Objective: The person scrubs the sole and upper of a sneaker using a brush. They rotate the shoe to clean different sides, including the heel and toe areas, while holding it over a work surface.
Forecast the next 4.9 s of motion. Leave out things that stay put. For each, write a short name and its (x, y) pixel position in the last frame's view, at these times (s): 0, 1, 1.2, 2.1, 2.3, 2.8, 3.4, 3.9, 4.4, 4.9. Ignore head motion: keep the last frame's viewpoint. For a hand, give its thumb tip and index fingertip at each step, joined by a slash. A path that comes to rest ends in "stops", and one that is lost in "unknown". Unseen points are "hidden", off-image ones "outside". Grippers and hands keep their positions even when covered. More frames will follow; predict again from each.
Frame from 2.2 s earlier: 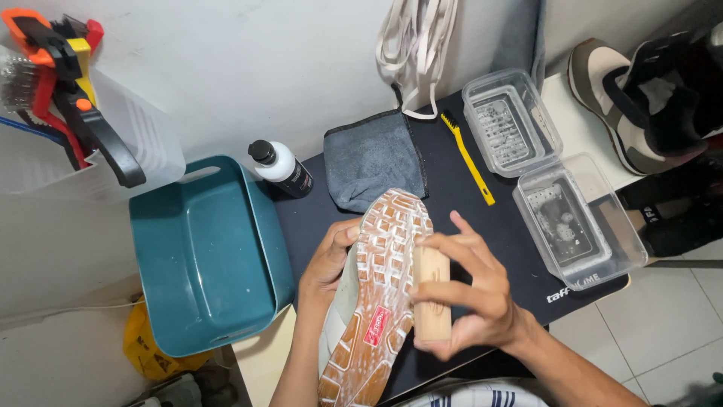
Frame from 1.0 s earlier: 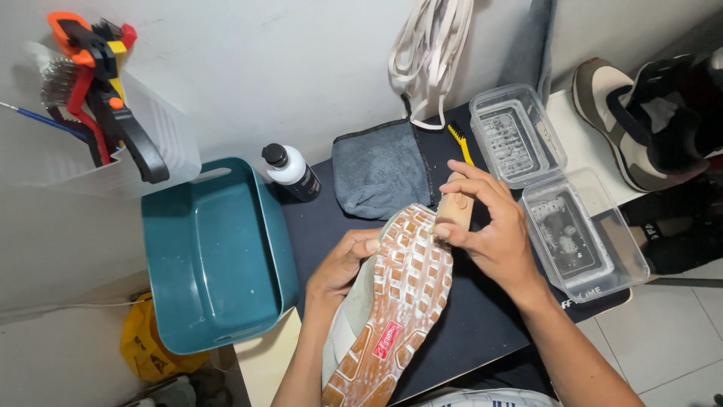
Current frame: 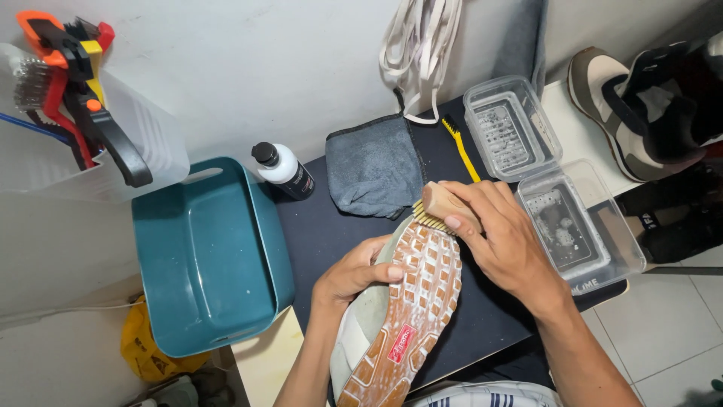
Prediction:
wooden scrub brush: (446, 209) (448, 212) (438, 207) (449, 208) (446, 206) (451, 207) (453, 219) (461, 233) (457, 226) (435, 229)
left hand: (413, 273)/(433, 248) (391, 263)/(408, 250) (404, 276)/(420, 261) (390, 278)/(411, 262) (396, 281)/(417, 263) (399, 278)/(416, 261) (409, 272)/(417, 260) (411, 267)/(418, 258) (400, 254)/(409, 249) (408, 255)/(407, 244)
right hand: (450, 215)/(443, 184) (455, 218)/(444, 190) (443, 210)/(430, 182) (448, 195)/(428, 180) (451, 191)/(430, 175) (460, 200)/(441, 180) (449, 225)/(439, 202) (460, 242)/(451, 222) (452, 241)/(445, 219) (429, 243)/(422, 225)

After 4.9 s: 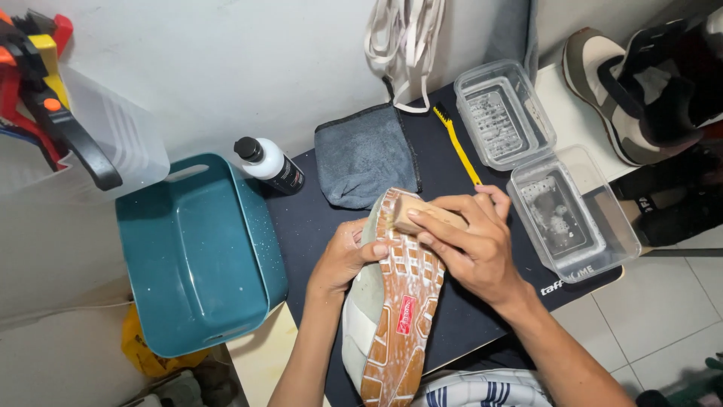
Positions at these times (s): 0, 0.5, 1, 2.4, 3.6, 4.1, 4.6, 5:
white and grey sneaker with gum sole: (391, 301) (394, 301) (395, 304) (402, 289) (401, 284) (400, 276) (398, 276) (400, 270)
wooden scrub brush: (426, 219) (417, 214) (405, 236) (458, 227) (439, 226) (456, 234) (452, 234) (413, 296)
left hand: (399, 247)/(398, 236) (403, 248)/(401, 235) (408, 255)/(401, 235) (395, 237)/(399, 216) (395, 211)/(409, 217) (376, 205)/(389, 213) (373, 197)/(386, 208) (370, 206)/(388, 203)
right hand: (420, 234)/(412, 216) (409, 231)/(402, 211) (398, 254)/(390, 237) (454, 242)/(447, 222) (434, 242)/(426, 226) (452, 250)/(446, 229) (446, 250)/(438, 234) (419, 308)/(398, 302)

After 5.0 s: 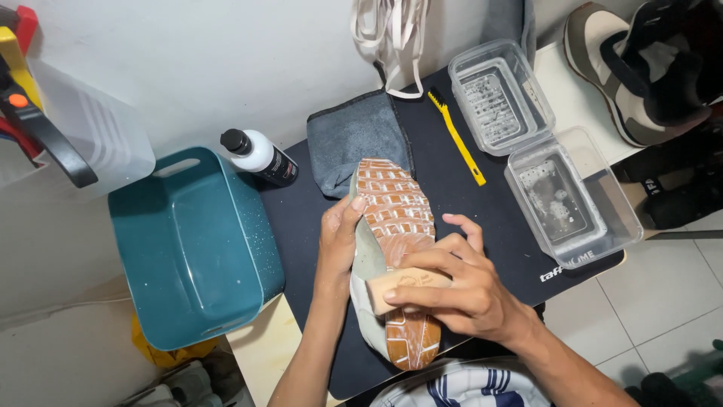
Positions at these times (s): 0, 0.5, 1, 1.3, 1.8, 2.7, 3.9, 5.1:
white and grey sneaker with gum sole: (394, 262) (389, 267) (386, 272) (384, 278) (387, 288) (408, 280) (406, 280) (411, 275)
wooden scrub brush: (406, 288) (401, 331) (399, 340) (432, 237) (477, 190) (446, 191) (385, 172) (458, 270)
left hand: (362, 198)/(382, 194) (360, 202)/(381, 201) (365, 204)/(384, 198) (362, 209)/(384, 208) (356, 231)/(381, 213) (409, 264)/(361, 185) (410, 246)/(349, 177) (402, 234)/(354, 186)
right hand: (412, 300)/(390, 295) (413, 341)/(384, 335) (403, 360)/(383, 353) (424, 254)/(421, 237) (498, 180)/(488, 150) (455, 182)/(449, 138) (376, 178)/(365, 158) (451, 275)/(456, 234)

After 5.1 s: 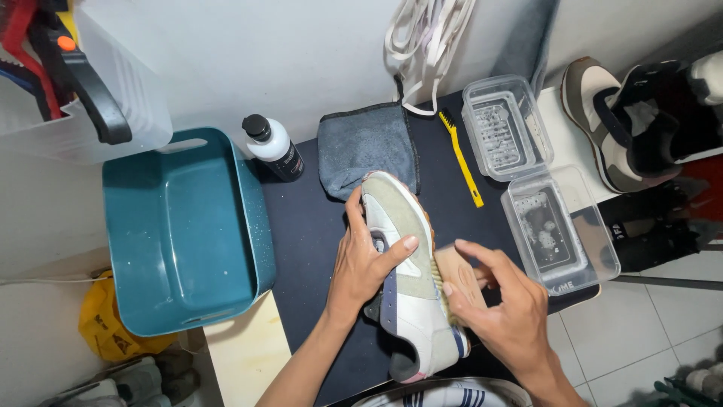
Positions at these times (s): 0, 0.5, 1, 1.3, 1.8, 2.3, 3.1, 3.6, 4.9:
wooden scrub brush: (459, 280) (448, 253) (455, 284) (422, 198) (415, 188) (472, 308) (371, 155) (447, 249) (475, 316)
right hand: (451, 285)/(462, 245) (441, 255)/(448, 222) (449, 284)/(455, 251) (413, 204)/(409, 178) (407, 198)/(400, 165) (467, 312)/(471, 280) (362, 163)/(348, 141) (437, 261)/(444, 225) (469, 319)/(470, 297)

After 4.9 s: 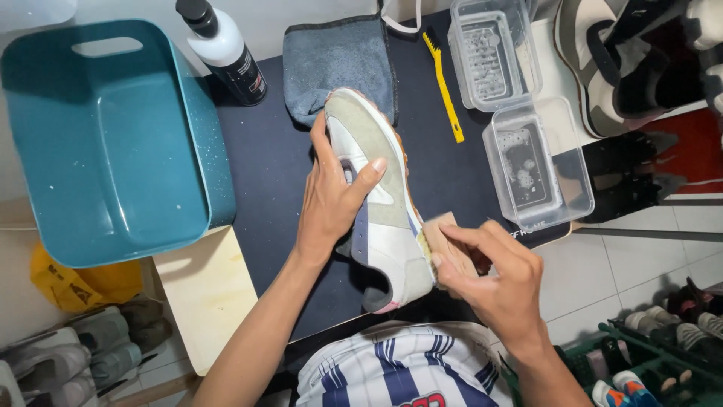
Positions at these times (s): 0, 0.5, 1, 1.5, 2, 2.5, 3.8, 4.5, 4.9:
wooden scrub brush: (450, 251) (460, 280) (425, 189) (462, 262) (445, 177) (457, 256) (457, 249) (407, 125) (464, 264)
right hand: (443, 254)/(446, 232) (455, 288)/(456, 260) (410, 187)/(422, 161) (458, 272)/(459, 246) (438, 179)/(459, 137) (454, 268)/(452, 232) (447, 257)/(458, 229) (389, 137)/(402, 100) (456, 276)/(461, 250)

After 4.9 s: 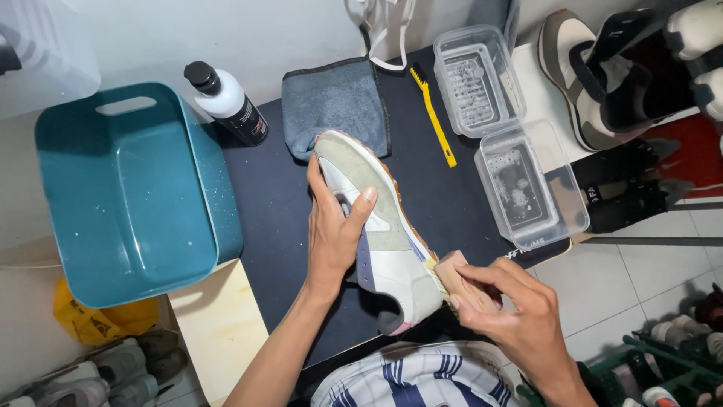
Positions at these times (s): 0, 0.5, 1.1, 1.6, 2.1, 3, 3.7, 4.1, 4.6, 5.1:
white and grey sneaker with gum sole: (381, 233) (388, 238) (385, 236) (381, 242) (376, 244) (414, 208) (411, 203) (411, 209) (414, 199) (429, 208)
wooden scrub brush: (463, 285) (407, 182) (413, 191) (465, 286) (466, 284) (513, 266) (506, 261) (516, 218) (511, 244) (521, 239)
left hand: (368, 189)/(317, 150) (378, 198)/(318, 151) (370, 189)/(315, 152) (359, 201)/(316, 160) (442, 325)/(402, 338) (473, 250)/(433, 284) (470, 235)/(433, 278) (471, 258)/(434, 288) (473, 235)/(439, 272) (496, 273)/(437, 203)
right hand: (457, 298)/(459, 271) (394, 187)/(405, 163) (400, 203)/(409, 168) (459, 299)/(462, 272) (462, 294)/(465, 266) (507, 274)/(545, 264) (495, 272)/(535, 262) (502, 221)/(537, 193) (497, 260)/(542, 253) (484, 269)/(564, 262)

